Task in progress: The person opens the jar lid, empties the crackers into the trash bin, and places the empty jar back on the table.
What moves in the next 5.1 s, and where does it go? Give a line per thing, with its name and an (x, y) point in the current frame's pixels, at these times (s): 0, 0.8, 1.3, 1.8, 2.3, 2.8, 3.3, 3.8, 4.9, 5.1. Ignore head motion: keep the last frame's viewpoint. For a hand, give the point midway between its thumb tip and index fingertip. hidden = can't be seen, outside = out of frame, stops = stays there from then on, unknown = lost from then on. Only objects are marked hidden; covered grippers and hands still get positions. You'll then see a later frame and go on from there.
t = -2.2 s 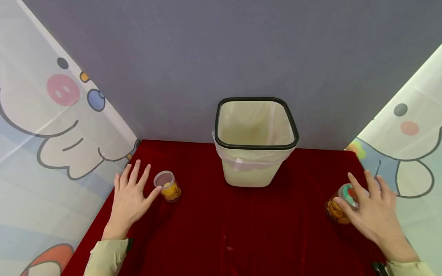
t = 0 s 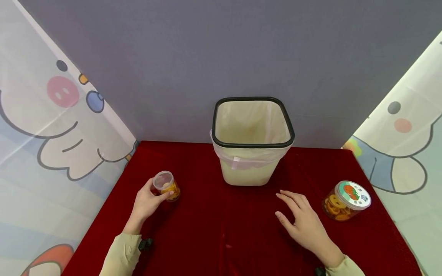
small clear plastic cracker jar: (167, 186) (200, 197) (228, 207) (237, 209) (244, 213) stops
left hand: (163, 188) (200, 200) (230, 211) (240, 214) (247, 219) stops
right hand: (278, 208) (259, 208) (256, 208) (253, 210) (252, 214) (245, 216) (244, 214) (244, 214) (249, 213) (249, 213)

